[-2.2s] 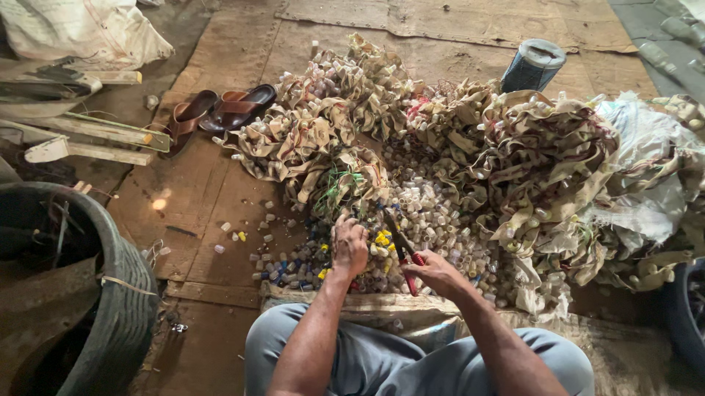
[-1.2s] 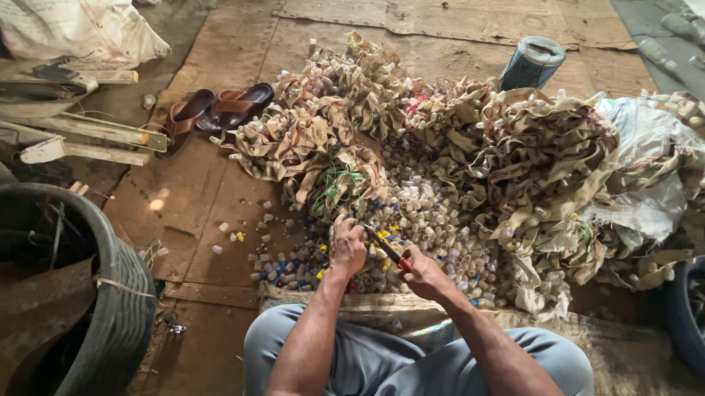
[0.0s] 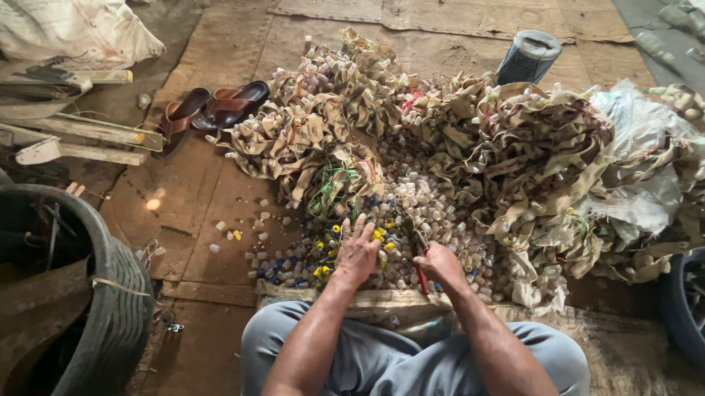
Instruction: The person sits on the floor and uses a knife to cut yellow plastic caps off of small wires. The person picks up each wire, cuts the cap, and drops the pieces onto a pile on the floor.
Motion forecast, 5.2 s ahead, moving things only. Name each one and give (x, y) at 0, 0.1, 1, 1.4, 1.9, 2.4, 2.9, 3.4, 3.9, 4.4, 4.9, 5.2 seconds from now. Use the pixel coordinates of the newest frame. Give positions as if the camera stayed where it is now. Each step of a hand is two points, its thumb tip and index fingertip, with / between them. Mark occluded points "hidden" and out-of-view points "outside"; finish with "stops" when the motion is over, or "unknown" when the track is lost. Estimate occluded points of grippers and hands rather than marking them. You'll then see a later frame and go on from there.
red-handled pliers: (419, 249) (427, 280) (442, 263) (442, 263) (442, 263) (442, 263) (442, 263) (442, 263) (442, 263) (442, 263) (422, 251) (412, 240)
left hand: (374, 247)/(374, 247) (373, 239)/(374, 239) (373, 247)/(378, 237) (370, 252)/(380, 243) (368, 245)/(361, 235) (379, 245)/(383, 242) (375, 245)/(381, 238) (371, 247)/(380, 236) (370, 243)/(379, 234) (382, 243)/(385, 236) (372, 233)/(373, 229) (366, 227)/(365, 224)
right hand: (416, 256)/(424, 254) (412, 249)/(423, 232) (384, 246)/(387, 232) (392, 245)/(391, 240) (416, 230)/(409, 232) (395, 234)/(394, 246) (393, 241)/(391, 235) (403, 244)/(396, 233) (396, 236)/(391, 236) (395, 235)/(393, 234) (415, 262)/(427, 264) (403, 253)/(405, 262)

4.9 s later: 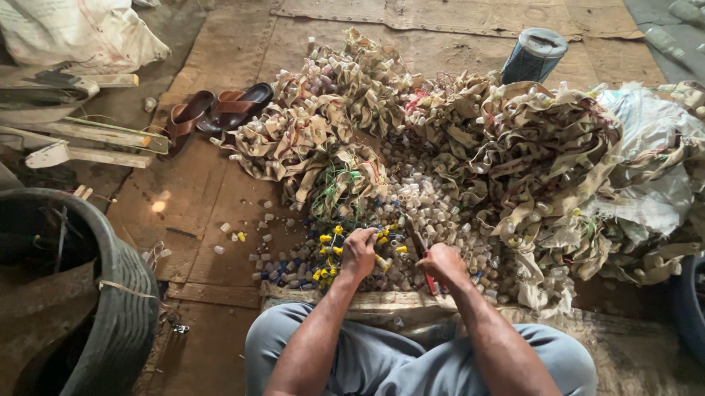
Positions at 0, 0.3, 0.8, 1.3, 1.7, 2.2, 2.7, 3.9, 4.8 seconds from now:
red-handled pliers: (423, 253) (413, 242) (393, 258) (390, 252) (387, 256) (417, 231) (420, 254) (440, 271) (440, 271)
left hand: (373, 235)/(374, 230) (367, 229)/(366, 225) (361, 223)/(360, 221) (365, 228)/(365, 224) (365, 227)/(366, 222) (365, 228)/(363, 218) (376, 257)/(372, 254) (380, 248)/(385, 242) (377, 248)/(383, 241)
right hand: (417, 263)/(429, 265) (404, 255)/(407, 263) (396, 279)/(402, 275) (394, 271)/(401, 261) (381, 262)/(389, 277) (412, 242)/(418, 248) (419, 255)/(430, 248) (400, 244)/(395, 244) (411, 236)/(417, 216)

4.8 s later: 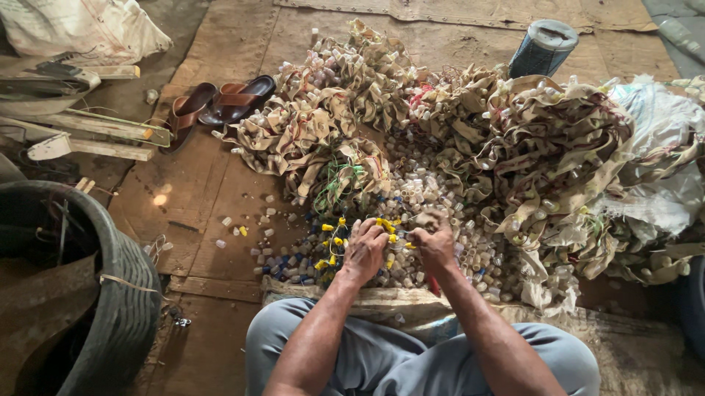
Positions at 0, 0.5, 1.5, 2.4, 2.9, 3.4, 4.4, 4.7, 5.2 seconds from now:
red-handled pliers: (434, 279) (434, 279) (432, 251) (397, 251) (396, 251) (396, 247) (434, 276) (430, 262) (430, 262)
wire bundle with yellow caps: (351, 236) (350, 236) (353, 235) (351, 234) (351, 234) (352, 235) (338, 222) (360, 230) (366, 237)
left hand: (380, 244)/(386, 237) (371, 240)/(373, 236) (380, 233)/(378, 231) (368, 221)/(366, 222) (370, 224)/(369, 224) (367, 225)/(368, 223) (303, 201)/(310, 199) (325, 201)/(333, 201) (346, 210)/(351, 211)
right hand: (414, 231)/(420, 211) (404, 232)/(401, 233) (431, 265)/(444, 262) (412, 272)/(412, 267) (410, 268)/(408, 265) (399, 264)/(403, 264) (417, 247)/(428, 233) (391, 238)/(398, 216) (389, 236)/(391, 234)

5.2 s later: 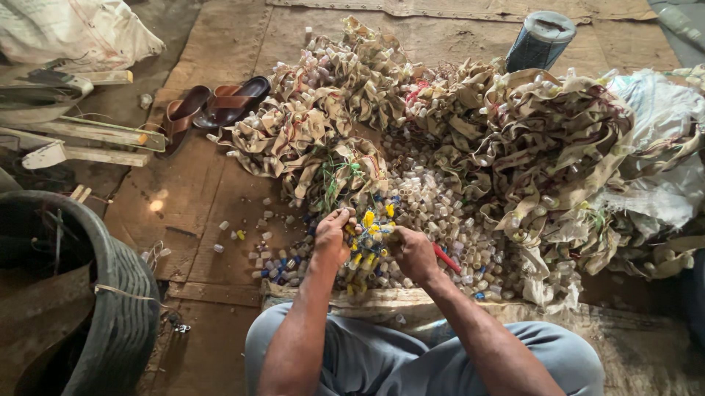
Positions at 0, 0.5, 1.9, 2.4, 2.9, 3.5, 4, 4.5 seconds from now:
red-handled pliers: (442, 256) (442, 256) (442, 256) (442, 256) (442, 256) (418, 256) (388, 241) (375, 249)
wire bundle with yellow caps: (365, 238) (348, 219) (338, 221) (339, 222) (337, 222) (337, 222) (330, 219) (328, 219)
left hand: (344, 211)/(349, 212) (353, 219)/(350, 200) (384, 239)/(384, 240) (385, 241)/(386, 234) (378, 238)/(378, 228) (386, 233)/(383, 230) (364, 217)/(362, 216) (360, 219)/(359, 216)
right hand: (387, 237)/(389, 234) (407, 222)/(409, 244) (415, 226)/(415, 215) (404, 232)/(399, 234) (410, 230)/(406, 230) (420, 259)/(436, 244) (401, 258)/(397, 264) (383, 263)/(391, 275)

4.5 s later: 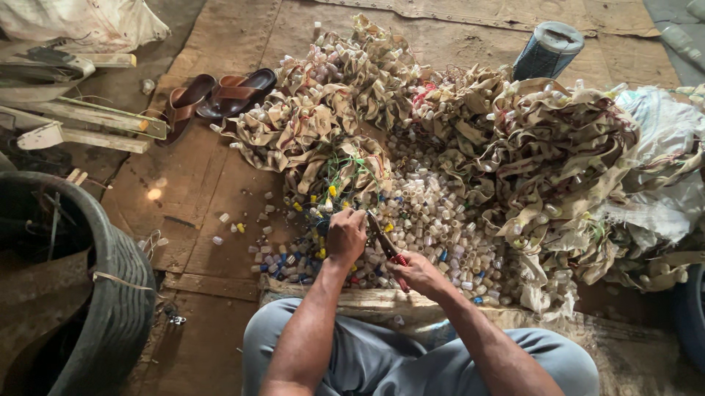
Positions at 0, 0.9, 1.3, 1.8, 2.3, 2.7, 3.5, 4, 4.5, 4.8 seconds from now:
red-handled pliers: (389, 249) (414, 244) (397, 244) (394, 259) (407, 265) (407, 265) (407, 265) (407, 265) (407, 265) (401, 259)
wire bundle with yellow caps: (333, 217) (328, 222) (336, 231) (341, 231) (344, 226) (342, 225) (341, 226) (338, 226) stops
left hand: (365, 218)/(364, 215) (375, 231)/(372, 221) (321, 195)/(312, 195) (319, 191)/(314, 180) (391, 237)/(398, 231) (384, 239)/(394, 228) (386, 234)/(392, 227) (373, 228)/(382, 223) (384, 232)/(385, 231) (382, 227)/(380, 228)
right hand: (386, 263)/(394, 275) (403, 244)/(409, 260) (395, 258)/(399, 265) (396, 274)/(403, 274) (406, 228)/(402, 240) (404, 231)/(401, 230) (413, 228)/(409, 224) (406, 230)/(402, 233) (403, 235)/(408, 239) (399, 276)/(414, 268)

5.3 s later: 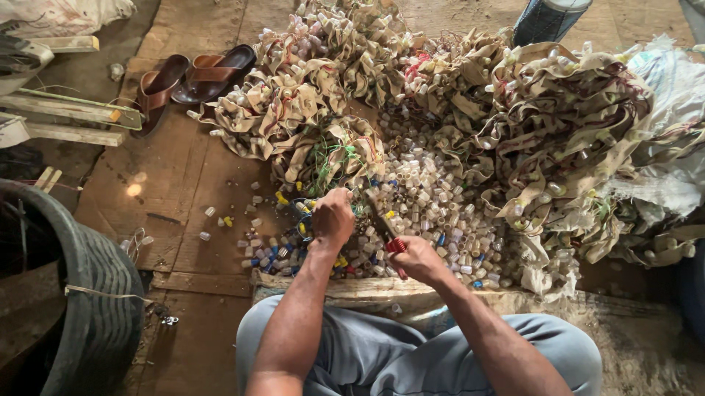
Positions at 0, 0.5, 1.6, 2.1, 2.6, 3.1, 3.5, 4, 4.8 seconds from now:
red-handled pliers: (387, 231) (380, 231) (411, 240) (400, 248) (414, 280) (442, 294) stops
wire bundle with yellow caps: (315, 218) (315, 219) (317, 221) (332, 225) (325, 220) (326, 212) (335, 214) (329, 217) (329, 219)
left hand: (347, 195)/(347, 196) (350, 199)/(351, 202) (354, 201)/(354, 201) (309, 181)/(304, 175) (334, 236)/(343, 228) (337, 227)/(345, 222) (368, 236)/(375, 227) (375, 237)/(375, 217) (374, 232)/(379, 227)
right hand: (393, 257)/(392, 258) (382, 255)/(384, 255) (402, 225)/(406, 242) (398, 254)/(400, 259) (399, 251)/(412, 239) (377, 245)/(382, 233) (375, 229)/(372, 225) (397, 211)/(396, 230) (387, 227)/(383, 221)

